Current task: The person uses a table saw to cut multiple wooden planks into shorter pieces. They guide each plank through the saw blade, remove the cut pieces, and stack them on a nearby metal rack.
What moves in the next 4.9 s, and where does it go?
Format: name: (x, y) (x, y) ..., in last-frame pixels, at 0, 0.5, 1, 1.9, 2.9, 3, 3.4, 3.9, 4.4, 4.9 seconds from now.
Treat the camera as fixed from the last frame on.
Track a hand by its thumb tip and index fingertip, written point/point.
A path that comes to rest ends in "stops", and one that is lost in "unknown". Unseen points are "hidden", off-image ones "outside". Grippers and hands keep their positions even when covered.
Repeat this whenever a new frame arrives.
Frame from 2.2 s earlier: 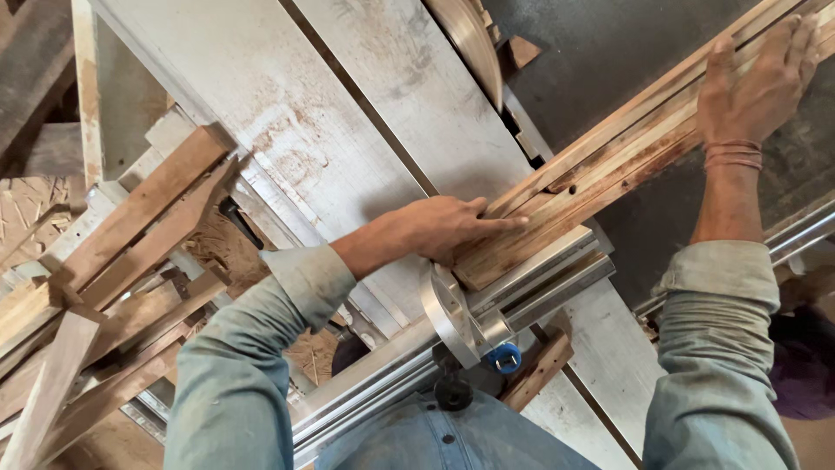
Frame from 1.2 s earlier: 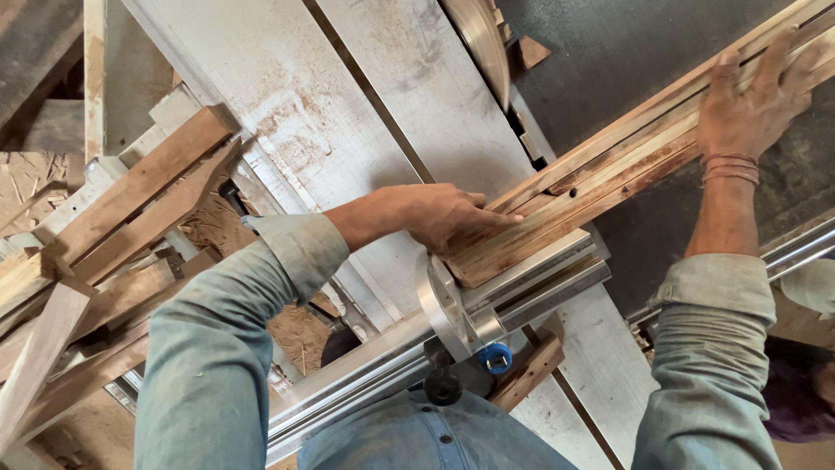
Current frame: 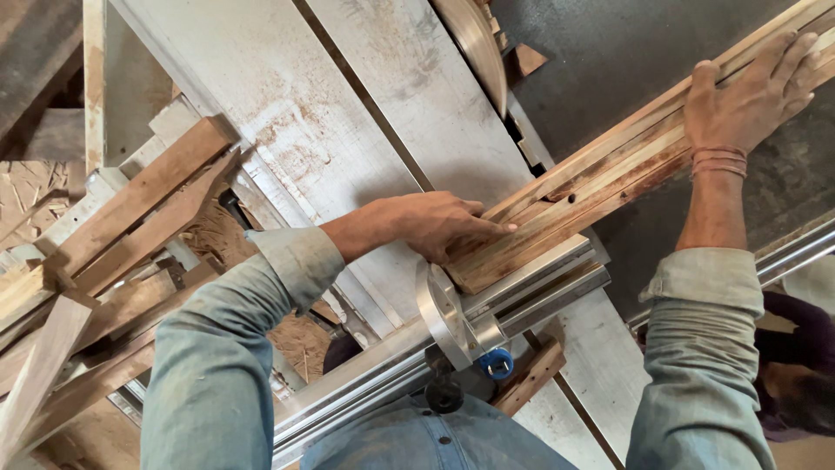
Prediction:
bundle of long wooden planks: (652, 141) (655, 142) (657, 142) (704, 116) (733, 94) (733, 96) (747, 95) (764, 94) outside outside
left hand: (445, 272)/(516, 232) (445, 273)/(516, 233) (447, 274)/(518, 233) (495, 279)/(476, 217) (494, 269)/(479, 226) stops
right hand: (707, 75)/(800, 25) (707, 80)/(794, 33) (708, 71)/(797, 27) (710, 55)/(778, 35) (735, 106)/(715, 58) (734, 108)/(717, 58) (740, 104)/(718, 58) (736, 107)/(716, 57) (707, 12)/outside (831, 151)/(820, 115)

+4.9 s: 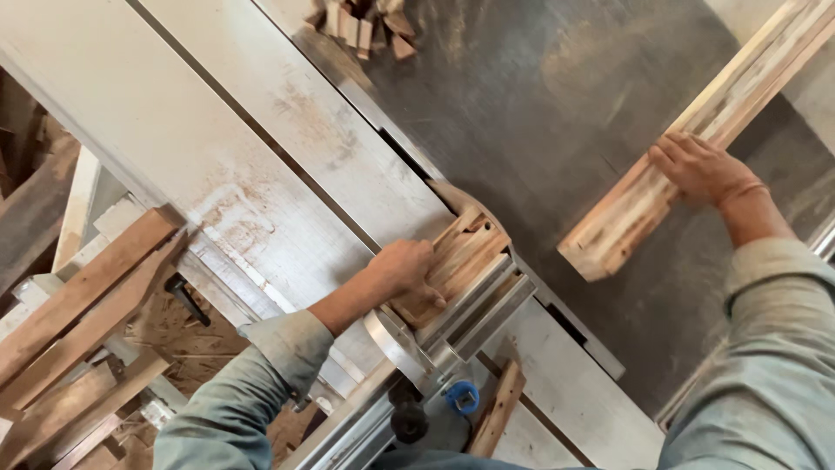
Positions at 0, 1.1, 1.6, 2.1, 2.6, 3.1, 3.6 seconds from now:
bundle of long wooden planks: (698, 133) (630, 168) (630, 168) (630, 168) (630, 168) (645, 137) (601, 128)
bunch of short wood pieces with knot hole: (450, 265) (448, 271) (450, 286) (773, 382) hidden hidden hidden
left hand: (441, 310)/(421, 272) (446, 300)/(421, 260) (417, 303)/(430, 267) (707, 397)/(721, 332) (644, 292)/(660, 237) (581, 265)/(557, 202) (535, 239)/(513, 157)
right hand: (663, 166)/(645, 142) (496, 257)/(504, 236) (461, 268)/(485, 246) (793, 368)/(828, 374) (740, 335)/(771, 333) (702, 323)/(721, 314) (726, 259)/(738, 245)

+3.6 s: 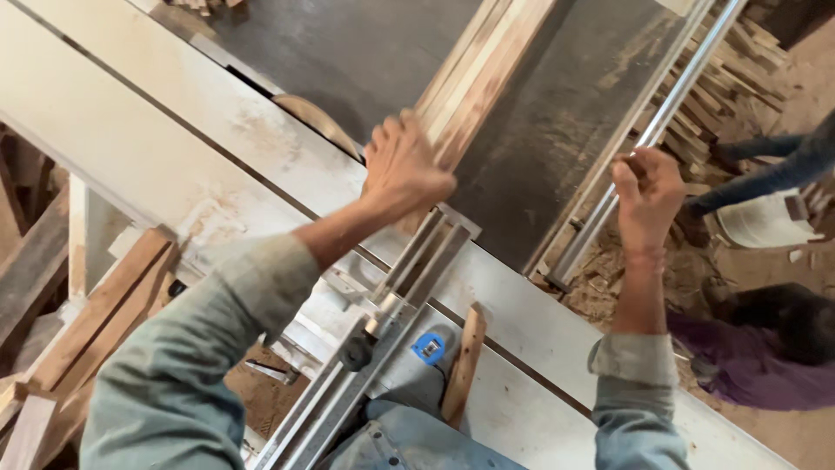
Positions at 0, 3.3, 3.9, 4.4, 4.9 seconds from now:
bundle of long wooden planks: (476, 78) (446, 154) (464, 130) (475, 109) (475, 99)
left hand: (436, 181)/(404, 118) (367, 273)/(365, 246) (387, 279)/(372, 239) stops
right hand: (621, 165)/(632, 151) (494, 54)/(518, 36) (532, 90)/(513, 39) (524, 93)/(490, 66) (520, 89)/(489, 66)

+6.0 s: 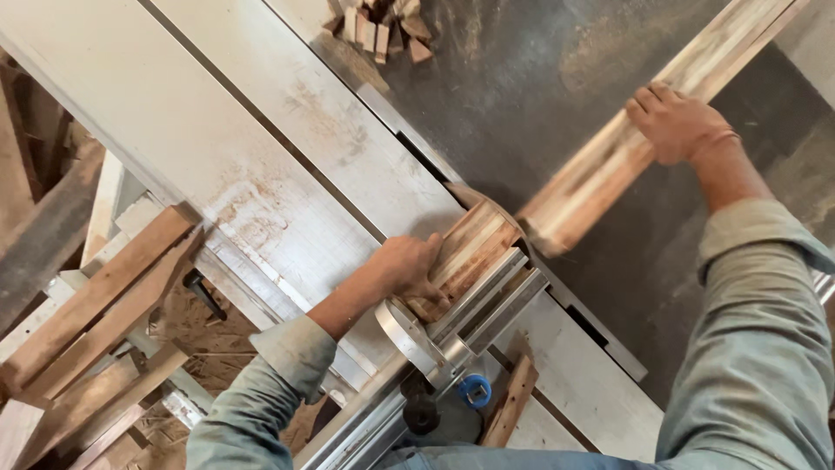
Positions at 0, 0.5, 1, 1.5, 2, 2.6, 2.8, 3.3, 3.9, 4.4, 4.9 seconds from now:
bundle of long wooden planks: (665, 111) (681, 160) (629, 126) (629, 126) (629, 126) (649, 114) (644, 110) (591, 126) (561, 142) (546, 173) (535, 180)
bunch of short wood pieces: (463, 257) (463, 259) (457, 260) (455, 272) (683, 319) hidden hidden hidden hidden hidden hidden
left hand: (444, 307)/(429, 253) (444, 308)/(428, 256) (443, 304)/(426, 254) (424, 280)/(425, 258) (599, 345)/(636, 284) (580, 241)/(534, 175) (557, 227)/(537, 179) (470, 260)/(449, 207) (441, 288)/(426, 231) (435, 292)/(425, 255) (422, 295)/(428, 258)
right hand: (653, 135)/(627, 98) (663, 168)/(649, 145) (540, 239)/(532, 211) (470, 263)/(499, 228) (703, 317)/(771, 311) (704, 332)/(749, 334) (706, 325)/(744, 321) (675, 187)/(702, 169) (585, 59)/(669, 36) (599, 82)/(673, 54) (591, 74)/(665, 51)

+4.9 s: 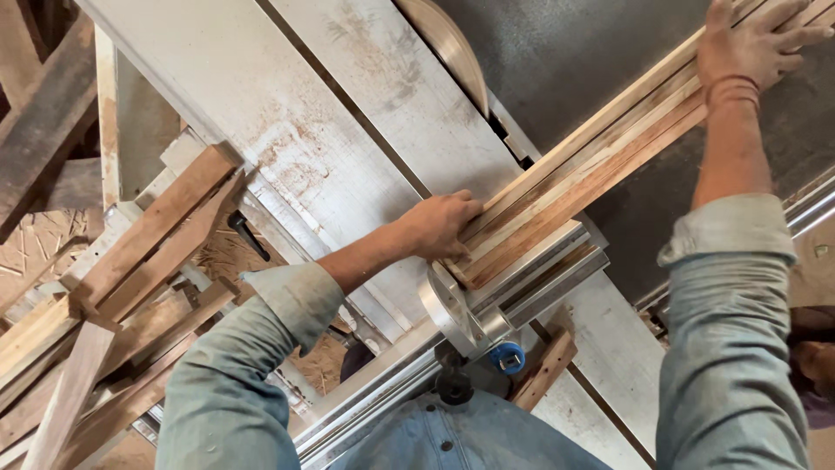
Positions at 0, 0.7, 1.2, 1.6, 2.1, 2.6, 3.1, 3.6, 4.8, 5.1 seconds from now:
bundle of long wooden planks: (616, 137) (613, 143) (647, 119) (669, 104) (675, 103) (690, 97) (767, 70) outside (759, 121) (759, 121)
bunch of short wood pieces: hidden hidden hidden hidden hidden hidden (512, 224) (509, 223) (628, 288) outside
left hand: (466, 255)/(477, 216) (450, 264)/(481, 208) (483, 263)/(473, 221) (485, 278)/(474, 227) (483, 271)/(472, 229) (483, 270)/(466, 232) (481, 268)/(467, 222) (482, 269)/(470, 218) (557, 325)/(580, 224) (739, 398)/(765, 343)
right hand: outside (708, 18)/outside (739, 27)/outside (729, 94)/(690, 24) (724, 78)/(695, 35) (728, 82)/(698, 39) (745, 78)/(720, 35) (796, 149)/(771, 118) (645, 278)/(701, 275) outside

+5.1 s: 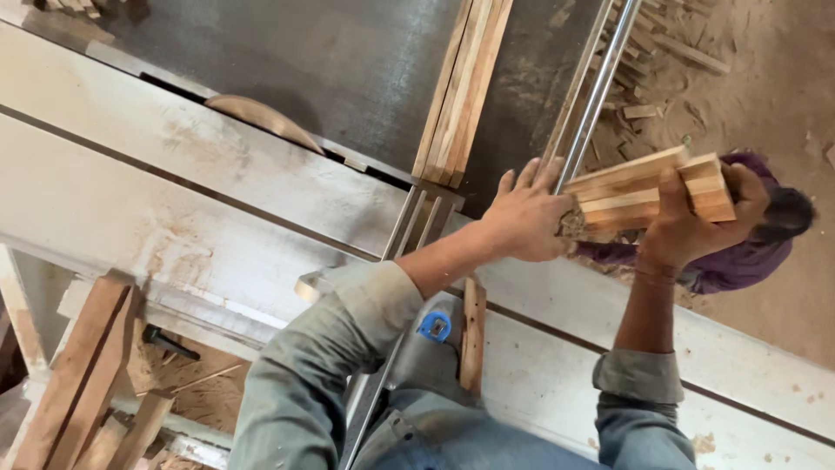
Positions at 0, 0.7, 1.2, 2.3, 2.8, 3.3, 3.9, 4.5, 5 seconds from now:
bundle of long wooden planks: (470, 72) (479, 44) (412, 70) (403, 124) (393, 127) (383, 115) (409, 99) (410, 93) (409, 90)
left hand: (571, 244)/(570, 198) (463, 158)/(422, 123) (380, 211)/(343, 180) (356, 264)/(340, 248) (351, 267)/(345, 246) (373, 269)/(342, 259) (377, 267)/(347, 251) stops
right hand: (665, 169)/(722, 169) (604, 153)/(629, 136) (539, 99)/(549, 78) (424, 9)/outside (420, 10)/outside unknown

